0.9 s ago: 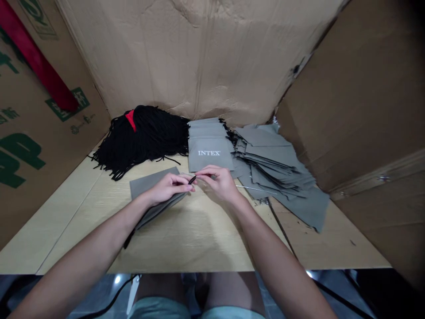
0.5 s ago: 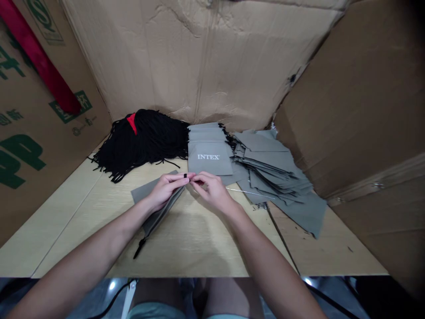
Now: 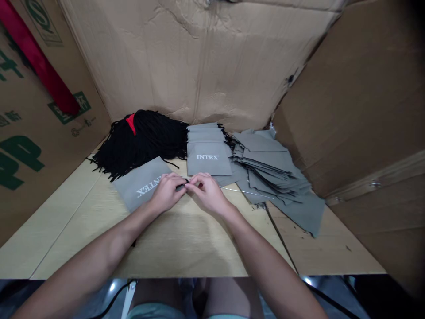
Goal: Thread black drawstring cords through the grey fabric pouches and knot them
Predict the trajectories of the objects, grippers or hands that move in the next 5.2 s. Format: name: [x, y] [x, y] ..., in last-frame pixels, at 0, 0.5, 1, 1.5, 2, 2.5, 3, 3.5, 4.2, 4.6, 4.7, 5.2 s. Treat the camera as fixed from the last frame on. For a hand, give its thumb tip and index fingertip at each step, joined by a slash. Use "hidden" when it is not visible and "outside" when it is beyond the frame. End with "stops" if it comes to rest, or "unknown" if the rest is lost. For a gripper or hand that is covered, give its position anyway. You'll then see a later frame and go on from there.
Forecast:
grey INTEX fabric pouch: [146, 186] [148, 186] [150, 198] [151, 200] [151, 209] [148, 193] [153, 197] [150, 198] stops
black drawstring cord: [184, 184] [190, 186] [188, 183] [188, 179] [186, 183] [188, 195] [191, 194] [190, 191] [190, 194] [191, 196] [191, 195] [191, 192]
left hand: [189, 187]/[190, 189] [191, 189]/[195, 189] [194, 187]/[192, 184] [191, 183]/[188, 181] [189, 186]/[185, 182] [187, 192]/[189, 193] [190, 194]/[191, 194] [191, 194]/[189, 192] [189, 194]/[190, 193] [191, 196]/[191, 196] stops
right hand: [187, 183]/[190, 188] [191, 186]/[192, 183] [192, 185]/[193, 181] [188, 183]/[194, 180] [189, 187]/[192, 183] [192, 193]/[189, 194] [195, 198]/[194, 196] [192, 190]/[193, 186] [193, 198]/[193, 189] [196, 200]/[192, 190] [197, 198]/[192, 187] [195, 192]/[197, 178]

